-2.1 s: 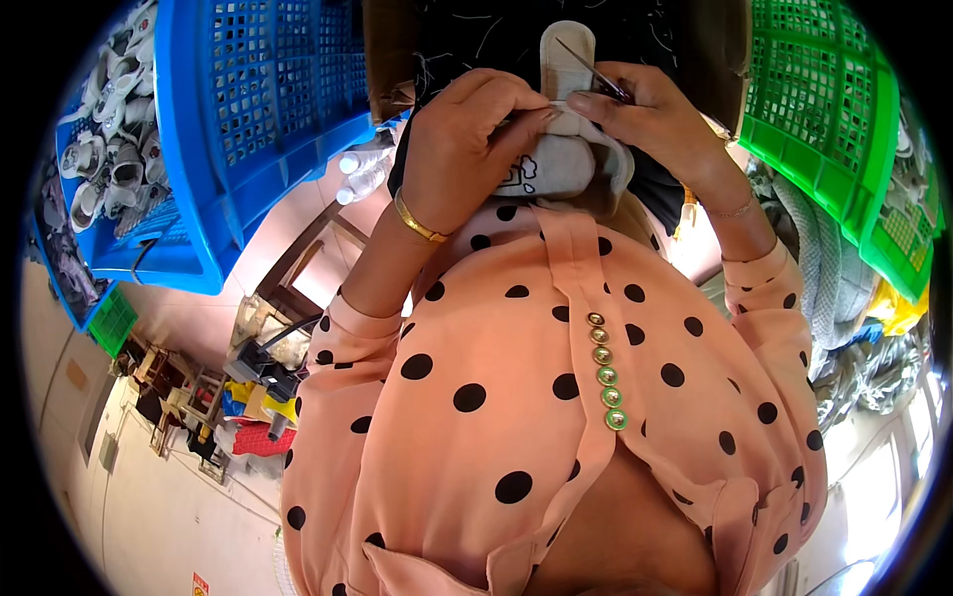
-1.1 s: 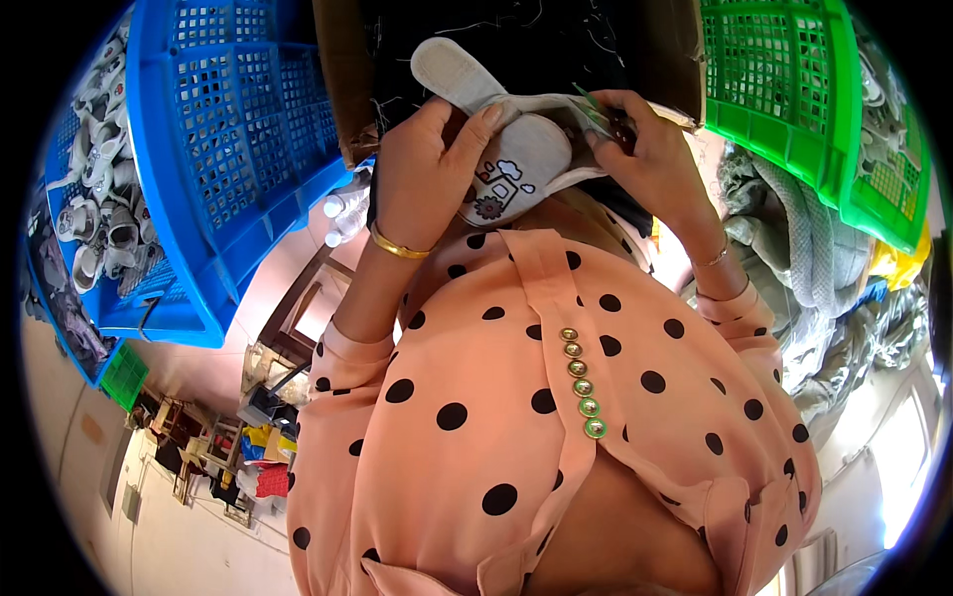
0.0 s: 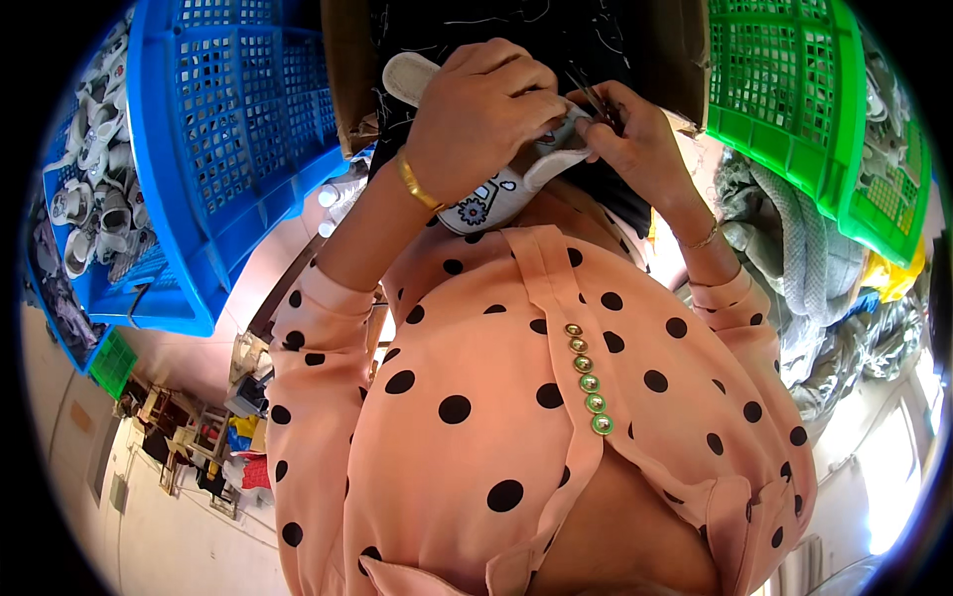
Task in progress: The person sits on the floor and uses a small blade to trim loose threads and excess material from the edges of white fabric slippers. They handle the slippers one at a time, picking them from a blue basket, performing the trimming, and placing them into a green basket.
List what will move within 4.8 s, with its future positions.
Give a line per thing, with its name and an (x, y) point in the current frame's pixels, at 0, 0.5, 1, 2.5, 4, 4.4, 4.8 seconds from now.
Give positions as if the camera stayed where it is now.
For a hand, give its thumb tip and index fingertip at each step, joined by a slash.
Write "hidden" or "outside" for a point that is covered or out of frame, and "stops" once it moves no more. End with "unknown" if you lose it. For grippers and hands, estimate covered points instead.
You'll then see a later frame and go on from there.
white fabric slipper with tractor print: (529, 164) (516, 164) (525, 144) (528, 243) (526, 239) (528, 228) (535, 215)
small thread snips: (602, 107) (567, 111) (562, 69) (584, 181) (560, 171) (584, 154) (594, 141)
left hand: (545, 123)/(557, 108) (532, 125)/(541, 104) (525, 84)/(522, 45) (505, 195)/(518, 186) (499, 201)/(511, 186) (510, 189)/(514, 167) (400, 92)/(392, 88)
right hand: (579, 126)/(580, 110) (563, 131)/(571, 108) (555, 90)/(562, 61) (542, 195)/(549, 174) (543, 192)/(594, 169) (548, 177)/(558, 172) (555, 155)/(568, 163)

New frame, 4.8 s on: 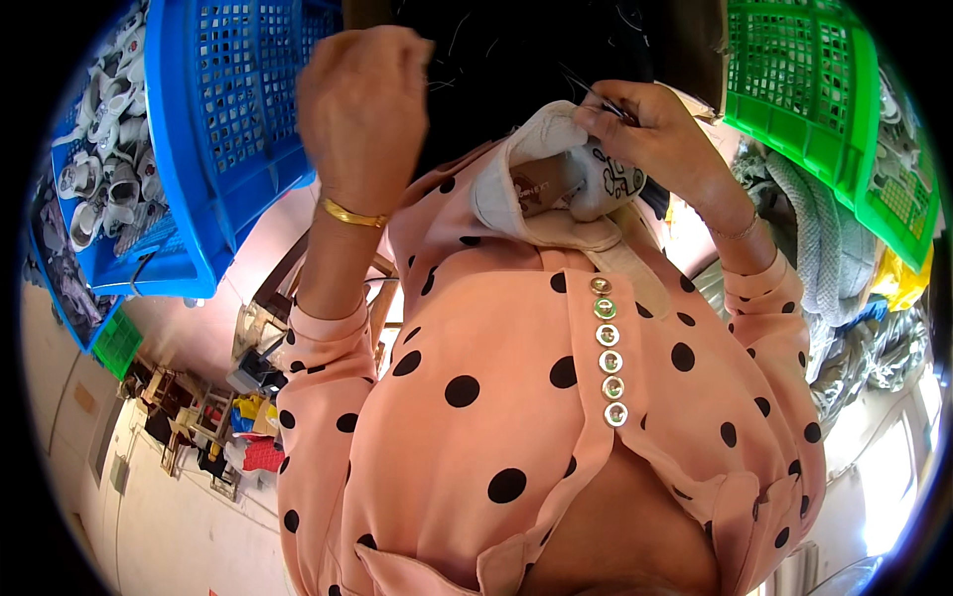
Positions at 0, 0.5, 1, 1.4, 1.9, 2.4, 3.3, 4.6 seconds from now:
white fabric slipper with tractor print: (554, 179) (537, 150) (532, 150) (533, 149) (529, 149) (525, 145) (553, 111) (553, 117)
small thread snips: (615, 107) (593, 91) (570, 108) (551, 112) (561, 109) (571, 105) (607, 63) (568, 86)
left hand: (421, 49)/(412, 46) (525, 96)/(516, 90) (527, 95)/(513, 90) (527, 94)/(513, 86) (523, 93)/(514, 87) (515, 95)/(509, 82) (529, 107)/(533, 89) (527, 90)/(527, 85)
right hand: (576, 118)/(588, 130) (568, 109)/(598, 97) (575, 125)/(619, 107) (570, 121)/(599, 99) (604, 119)/(591, 114) (566, 120)/(605, 89) (576, 77)/(581, 91) (589, 99)/(612, 86)

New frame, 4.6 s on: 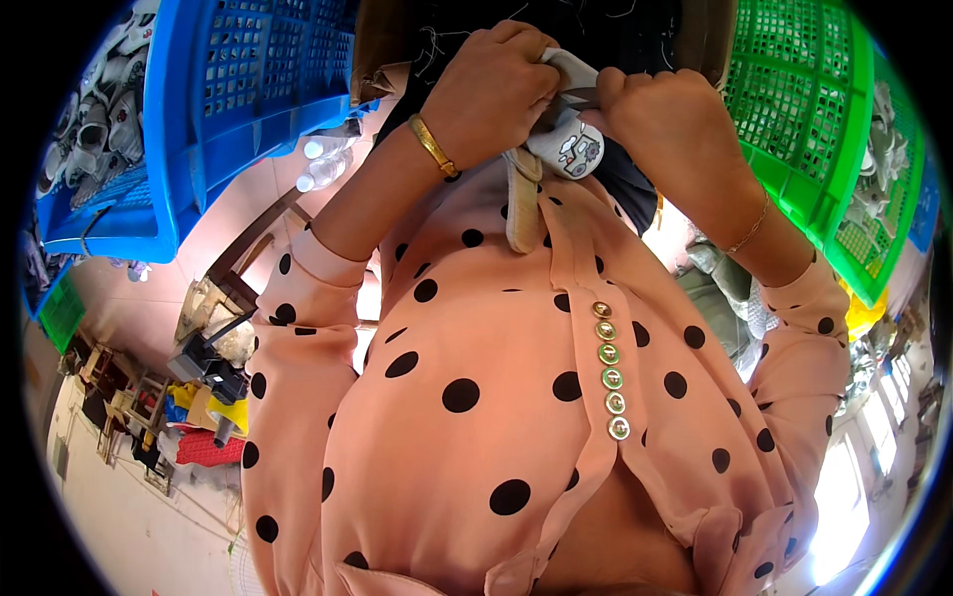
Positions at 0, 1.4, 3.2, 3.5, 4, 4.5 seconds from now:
white fabric slipper with tractor print: (563, 125) (539, 113) (564, 120) (556, 116) (561, 113) (540, 118)
small thread snips: (587, 98) (614, 69) (630, 55) (618, 54) (607, 47) (584, 58)
left hand: (544, 94)/(545, 89) (463, 1)/(480, 1) (575, 62)/(574, 48) (541, 32)/(542, 19) (558, 75)/(560, 69) (553, 89)/(555, 77)
right hand: (604, 114)/(630, 106) (586, 88)/(623, 68) (613, 74)/(634, 69) (613, 74)/(628, 61) (611, 71)/(624, 62) (588, 85)/(608, 78)

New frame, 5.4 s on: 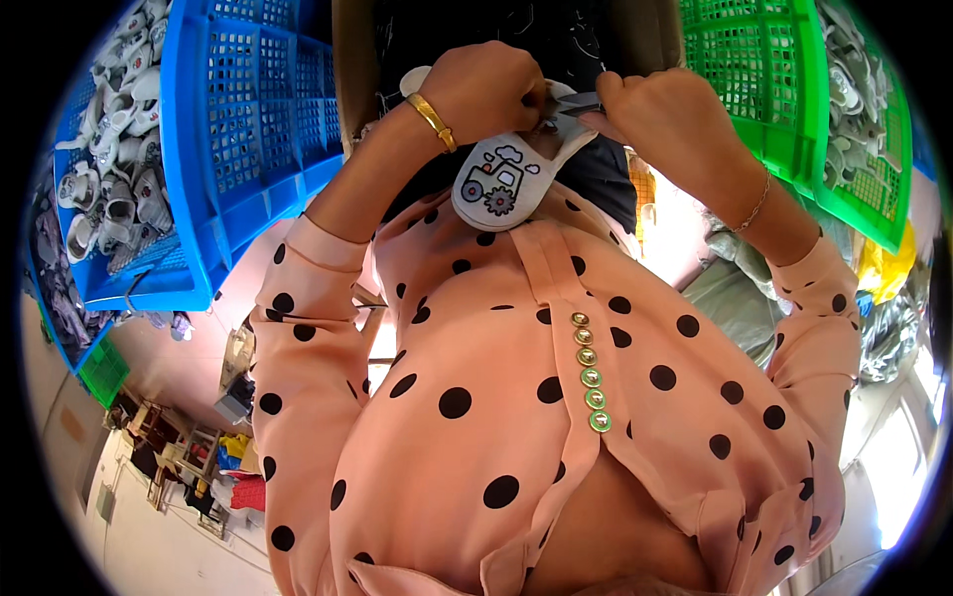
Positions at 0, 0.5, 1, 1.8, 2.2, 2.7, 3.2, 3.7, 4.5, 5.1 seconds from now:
white fabric slipper with tractor print: (524, 158) (525, 165) (531, 164) (530, 166) (530, 165) (530, 164) (526, 163) (538, 107) (526, 87) (525, 21)
small thread snips: (584, 103) (564, 101) (562, 96) (559, 96) (592, 115) (599, 127) (587, 125) (593, 126) (576, 100) outside
left hand: (523, 114)/(526, 106) (525, 118)/(527, 106) (527, 115)/(529, 106) (528, 123)/(532, 113) (488, 72)/(488, 67) (453, 67)/(454, 52) (513, 114)/(524, 101) (527, 156)/(536, 136) (524, 139)/(533, 115) outside
right hand: (593, 119)/(632, 109) (581, 104)/(605, 91) (613, 98)/(610, 95) (604, 104)/(601, 105) (582, 136)/(619, 107) (581, 143)/(581, 150) (575, 142)/(575, 142) (573, 137)/(583, 116) (568, 110)/(573, 89) (594, 5)/outside

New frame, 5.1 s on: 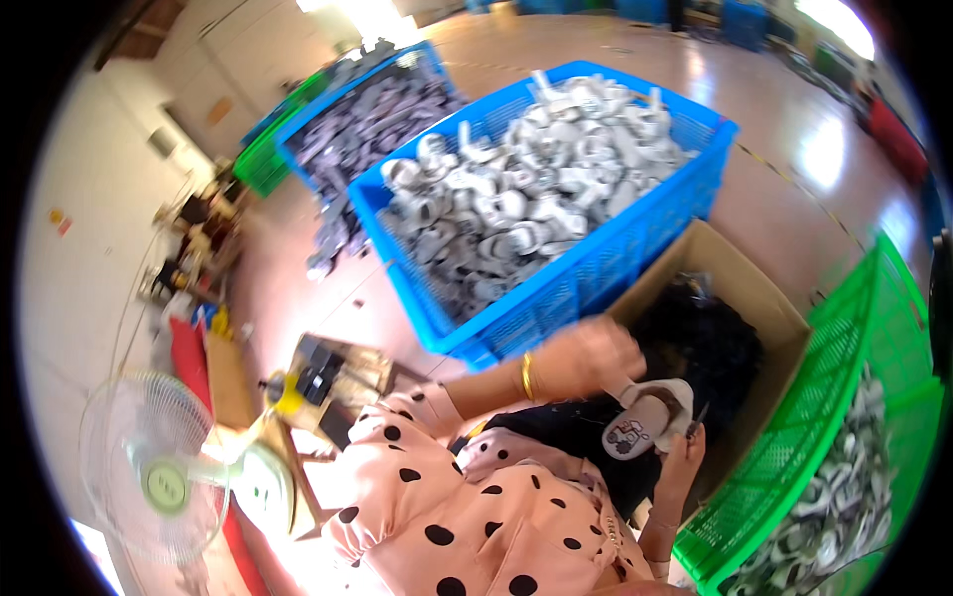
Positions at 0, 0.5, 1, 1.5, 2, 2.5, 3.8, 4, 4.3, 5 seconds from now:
white fabric slipper with tractor print: (645, 420) (642, 423) (637, 416) (685, 399) (731, 364) (709, 356) hidden hidden hidden hidden
small thread snips: (695, 426) (691, 430) (679, 427) (720, 423) (758, 398) (746, 399) (737, 453) (728, 466) (730, 455) (722, 406)
left hand: (607, 363)/(630, 352) (284, 147)/(246, 147) (276, 133)/(274, 139) (648, 381)/(675, 361) (707, 368)/(742, 323) (673, 373)/(691, 359) (486, 286)/(490, 282) (462, 312)/(465, 311) (466, 311)/(466, 306) (498, 228)/(489, 236)
right hand: (677, 434)/(679, 425) (671, 436)/(675, 424) (657, 430)/(661, 419) (704, 422)/(702, 422) (746, 390)/(753, 386) (728, 383)/(732, 378) (761, 448)/(737, 438) (740, 457)/(719, 455) (728, 435)/(711, 436) (699, 389)/(687, 394)

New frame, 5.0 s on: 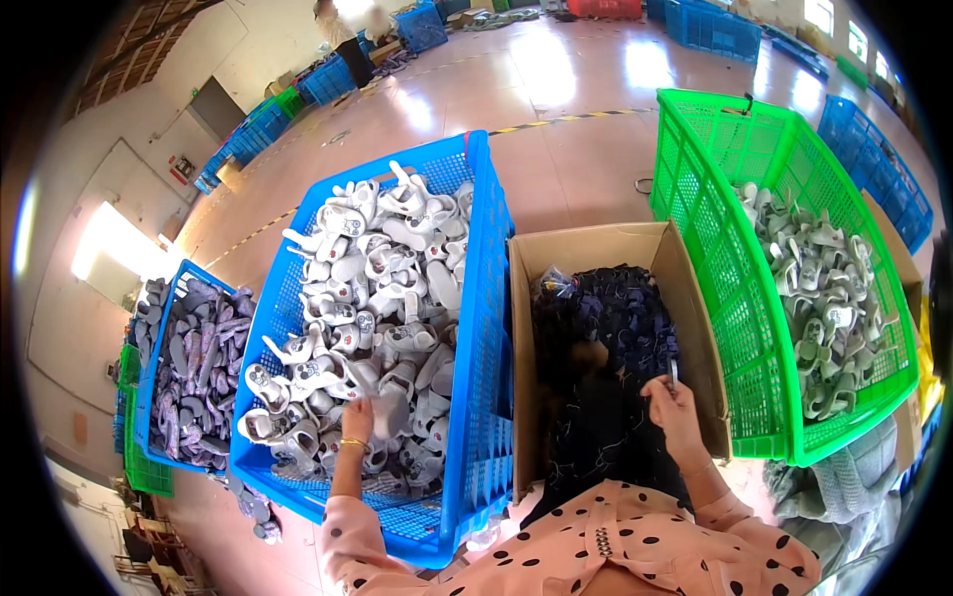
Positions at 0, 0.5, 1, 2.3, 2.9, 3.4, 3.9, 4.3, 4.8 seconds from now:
small thread snips: (672, 377) (589, 488) (645, 467) (663, 465) (651, 466) (656, 470) (670, 458) (668, 482) (664, 510)
white fabric slipper: (387, 413) (585, 499) (612, 485) (627, 478) (617, 479) (622, 481) (632, 470) (636, 486) (640, 506)
left hand: (356, 408)/(356, 420) (583, 461)/(584, 464) unknown
right hand: (642, 386)/(637, 397) (587, 506)/(587, 480) (637, 469)/(642, 475) (648, 473)/(651, 480) (639, 469)/(642, 475) (640, 473)/(648, 479) (652, 465)/(652, 471) (641, 489)/(651, 501) (649, 513)/(656, 524)

